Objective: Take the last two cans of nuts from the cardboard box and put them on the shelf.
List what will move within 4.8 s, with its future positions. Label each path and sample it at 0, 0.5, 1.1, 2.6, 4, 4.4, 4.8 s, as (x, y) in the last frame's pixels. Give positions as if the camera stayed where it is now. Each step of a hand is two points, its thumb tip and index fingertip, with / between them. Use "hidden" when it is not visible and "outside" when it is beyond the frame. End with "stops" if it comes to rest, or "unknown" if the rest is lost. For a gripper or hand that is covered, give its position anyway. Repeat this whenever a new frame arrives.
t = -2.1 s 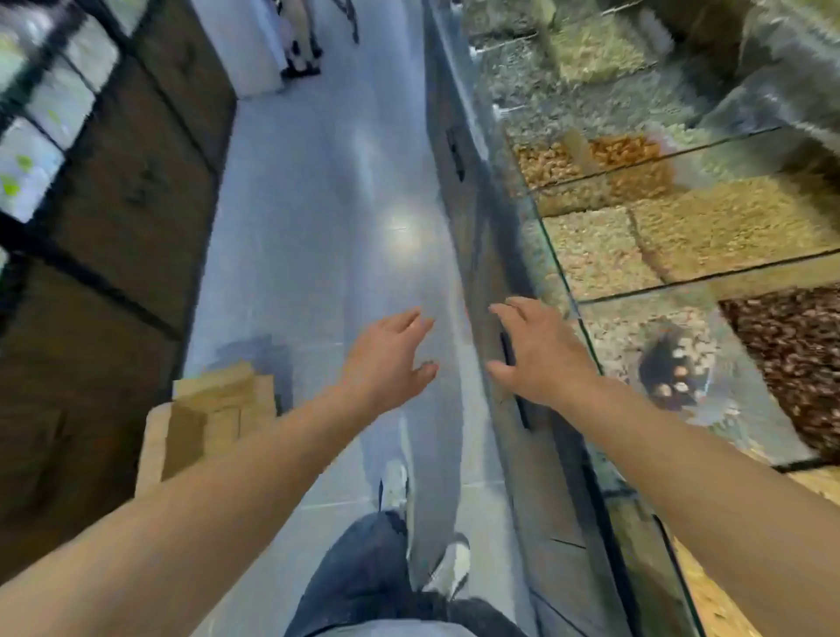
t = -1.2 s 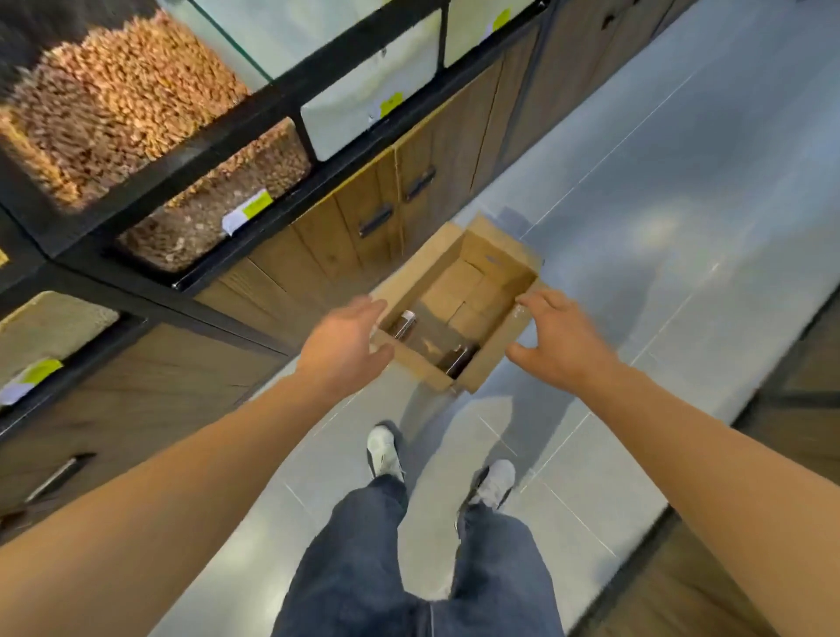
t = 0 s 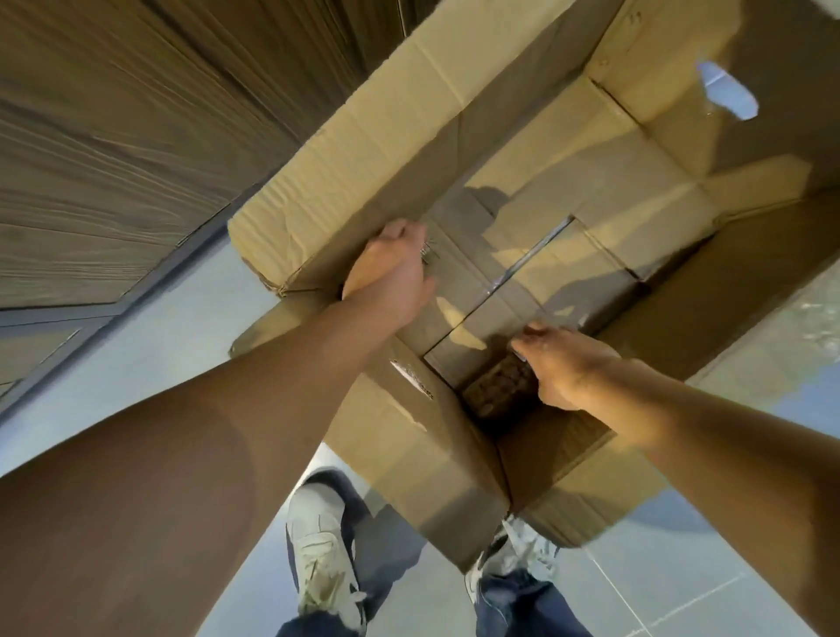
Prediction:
clear can of brown nuts: (417, 256) (433, 268) hidden hidden hidden hidden hidden
clear can of brown nuts: (503, 385) (508, 311) hidden hidden hidden hidden hidden
left hand: (430, 274)/(418, 221) (450, 288)/(438, 223) unknown
right hand: (545, 379)/(511, 347) (538, 335)/(546, 280) unknown

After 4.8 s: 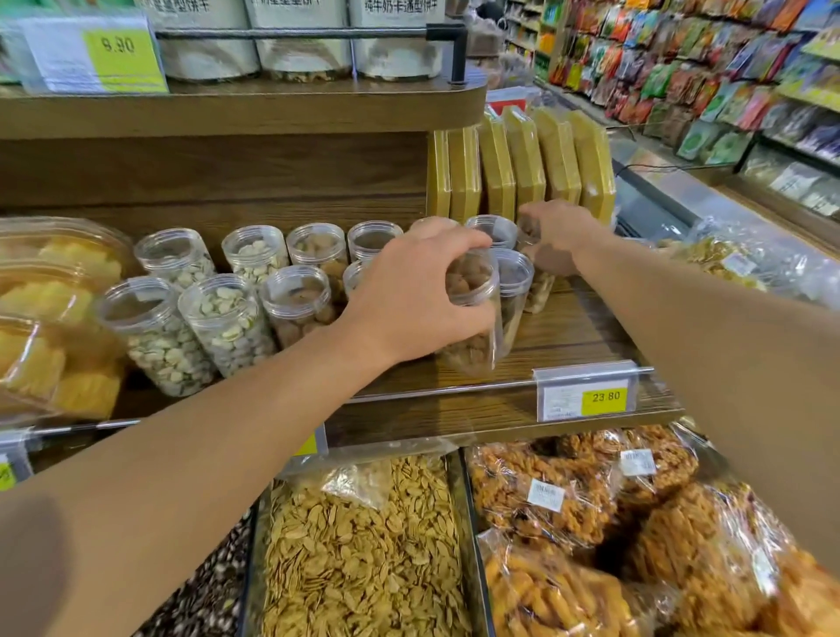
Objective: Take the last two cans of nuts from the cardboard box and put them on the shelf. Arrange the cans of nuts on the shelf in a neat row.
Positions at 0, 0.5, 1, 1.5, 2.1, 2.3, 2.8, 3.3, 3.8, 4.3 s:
clear can of brown nuts: (471, 311) (566, 308) (566, 312) (561, 313) (562, 316) (560, 315) (564, 316) (557, 295) stops
clear can of brown nuts: (537, 263) (541, 250) (545, 235) (545, 235) (545, 235) (545, 235) (545, 235) (533, 236) stops
clear can of brown nuts: (509, 297) (509, 297) (509, 297) (502, 313) (509, 321) (510, 322) (510, 322) (512, 309) stops
left hand: (491, 304)/(490, 237) (584, 292)/(587, 217) (580, 302)/(576, 254) (506, 290)/(516, 269) (508, 299)/(513, 273) (521, 302)/(520, 267) (514, 298)/(522, 263) (513, 236)/(500, 214) (499, 233)/(503, 213) (495, 239)/(509, 217)
right hand: (526, 249)/(523, 199) (584, 274)/(580, 226) (618, 287)/(612, 227) (544, 269)/(557, 269) (545, 283)/(551, 259) (548, 286)/(550, 263) (557, 292)/(551, 266) (519, 228)/(539, 217) (538, 231)/(535, 209) (538, 231)/(524, 215)

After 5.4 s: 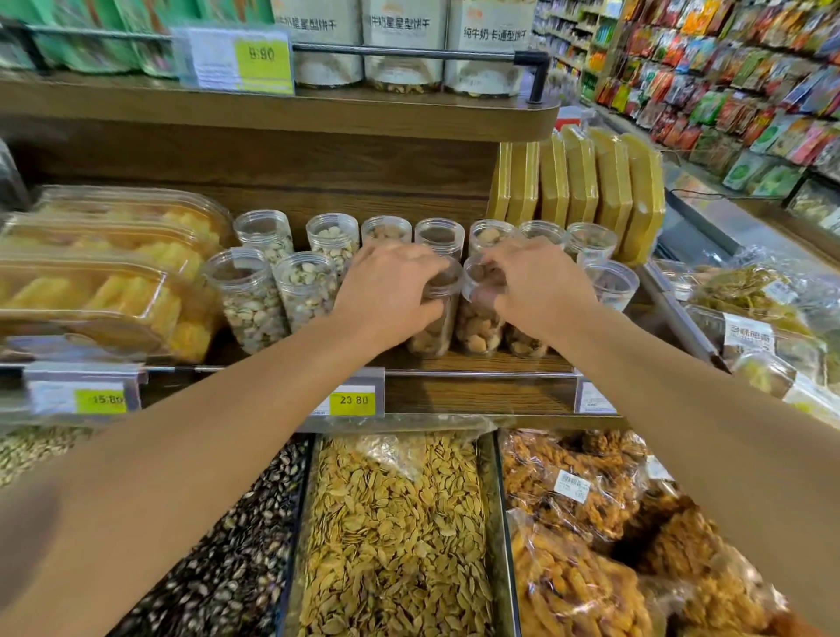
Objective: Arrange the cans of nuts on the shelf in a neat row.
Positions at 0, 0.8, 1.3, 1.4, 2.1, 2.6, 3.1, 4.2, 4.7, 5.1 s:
clear can of brown nuts: (380, 321) (380, 321) (380, 321) (380, 321) (380, 321) (380, 321) (380, 321) (368, 308) stops
clear can of pistachios: (308, 288) (308, 288) (308, 288) (308, 288) (308, 288) (308, 288) (308, 288) (313, 310) stops
left hand: (438, 299)/(444, 258) (434, 294)/(443, 269) (436, 294)/(448, 265) (439, 292)/(448, 266) (458, 228)/(448, 212) (448, 240)/(451, 222) (447, 239)/(454, 220) (309, 292)/(319, 259) (300, 292)/(316, 261) (309, 295)/(319, 267)
right hand: (478, 288)/(483, 257) (492, 293)/(479, 256) (495, 293)/(480, 254) (496, 294)/(482, 255) (477, 235)/(499, 229) (487, 243)/(488, 229) (488, 241)/(478, 223) (362, 295)/(357, 261) (360, 302)/(354, 260) (359, 293)/(360, 257)

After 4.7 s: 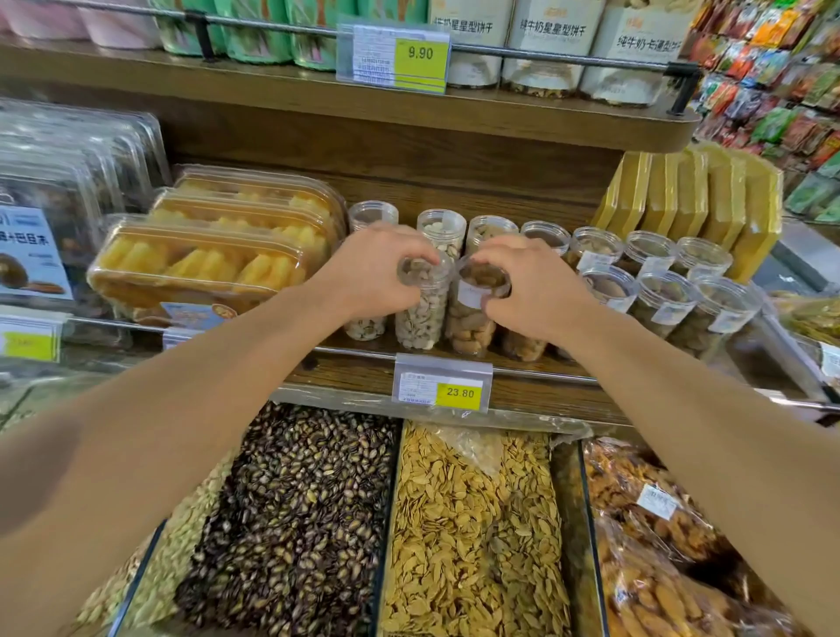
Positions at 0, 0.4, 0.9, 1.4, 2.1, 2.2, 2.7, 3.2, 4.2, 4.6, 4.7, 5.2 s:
clear can of pistachios: (366, 322) (366, 322) (366, 322) (366, 322) (366, 322) (366, 322) (366, 322) (366, 322) (367, 299) (366, 302) (366, 298) (366, 291)
left hand: (423, 284)/(438, 256) (433, 288)/(439, 261) (443, 290)/(432, 261) (415, 284)/(428, 272) (457, 221)/(446, 209) (454, 226)/(449, 209) (438, 230)/(456, 217) (445, 232)/(457, 214) (356, 270)/(368, 259) (370, 285)/(382, 252) (355, 277)/(385, 248) (365, 226)/(366, 208)
right hand: (478, 298)/(472, 257) (478, 290)/(478, 255) (475, 289)/(477, 255) (478, 289)/(477, 257) (477, 231)/(493, 222) (481, 236)/(486, 223) (489, 237)/(476, 219) (493, 238)/(481, 216) (411, 279)/(411, 253) (415, 280)/(411, 252) (415, 279)/(411, 252) (427, 240)/(430, 226)

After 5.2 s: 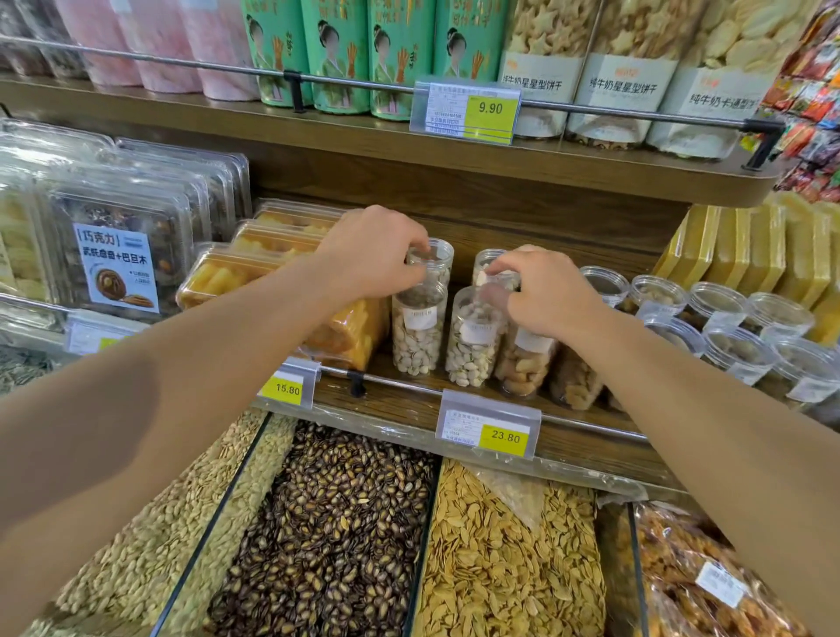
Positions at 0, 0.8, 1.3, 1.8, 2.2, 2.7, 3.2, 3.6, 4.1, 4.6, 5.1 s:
clear can of brown nuts: (673, 340) (673, 340) (673, 340) (673, 340) (673, 340) (673, 340) (673, 340) (673, 340) (768, 396) (703, 369) (676, 362)
clear can of brown nuts: (577, 378) (577, 378) (577, 378) (577, 378) (577, 378) (577, 378) (608, 369) (620, 351) (735, 348) stops
clear can of brown nuts: (526, 359) (526, 359) (526, 359) (526, 359) (526, 359) (526, 359) (531, 353) (537, 340) (542, 317) stops
clear can of pistachios: (474, 338) (474, 338) (474, 338) (475, 336) (475, 337) (483, 325) (488, 322) (493, 320) (500, 316) stops
clear can of pistachios: (419, 326) (419, 326) (419, 326) (419, 326) (427, 329) (439, 318) (438, 309) stops
clear can of pistachios: (433, 259) (443, 271) (446, 272) (448, 264) stops
left hand: (424, 266)/(425, 248) (443, 267)/(455, 250) (429, 261)/(463, 253) (446, 271)/(443, 252) (435, 307)/(442, 287) (443, 296)/(457, 268) (541, 346)/(546, 315) (546, 328)/(553, 301) (650, 345)/(644, 312) (679, 345)/(680, 308) (681, 349)/(681, 309)
right hand: (482, 282)/(486, 268) (488, 281)/(495, 265) (489, 280)/(495, 265) (479, 299)/(486, 281) (476, 316)/(485, 286) (490, 308)/(494, 275) (614, 352)/(611, 319) (615, 335)/(611, 311) (725, 371)/(727, 336) (736, 388)/(744, 338) (730, 382)/(752, 325)

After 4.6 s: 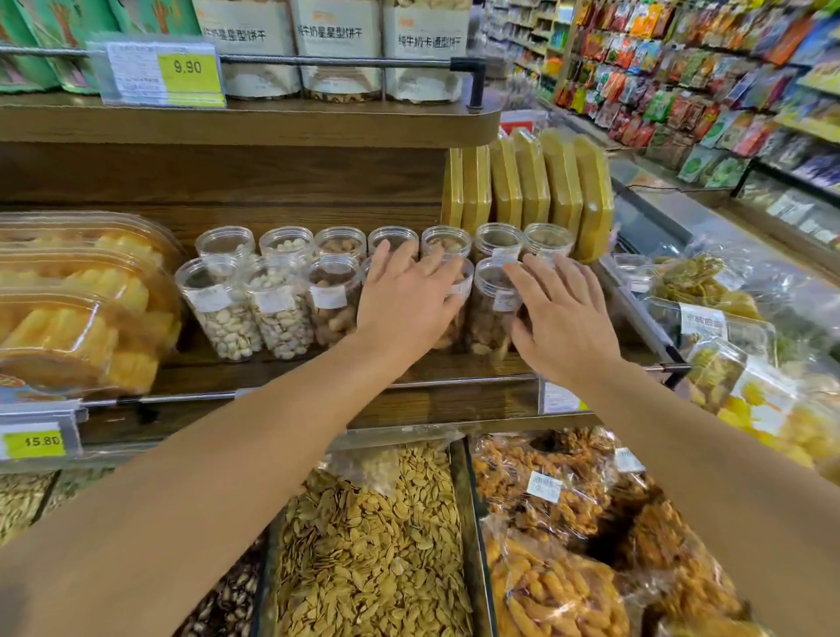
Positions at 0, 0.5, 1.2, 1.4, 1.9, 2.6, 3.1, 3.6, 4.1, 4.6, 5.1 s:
clear can of brown nuts: hidden hidden (540, 300) (542, 301) (547, 303) (543, 310) (541, 310) (545, 306) (546, 306) (545, 305) (556, 285)
clear can of brown nuts: (450, 305) (451, 302) (454, 323) stops
clear can of brown nuts: (416, 281) (416, 281) (416, 281) (416, 281) (416, 281) (416, 281) (416, 281) (416, 281) (416, 281) (416, 281) (402, 318)
left hand: (455, 285)/(456, 250) (459, 289)/(457, 251) (518, 291)/(500, 239) (520, 298)/(507, 235) (525, 304)/(501, 229) (532, 291)/(502, 225) (531, 295)/(501, 230) (524, 291)/(511, 252) (501, 284)/(511, 262) (506, 286)/(510, 264) (408, 291)/(404, 248)
right hand: (511, 313)/(513, 266) (509, 309)/(516, 253) (539, 297)/(548, 246) (542, 295)/(547, 243) (529, 300)/(544, 223) (523, 312)/(537, 232) (521, 311)/(536, 230) (547, 302)/(544, 246) (559, 293)/(545, 267) (566, 288)/(554, 262) (472, 321)/(464, 266)

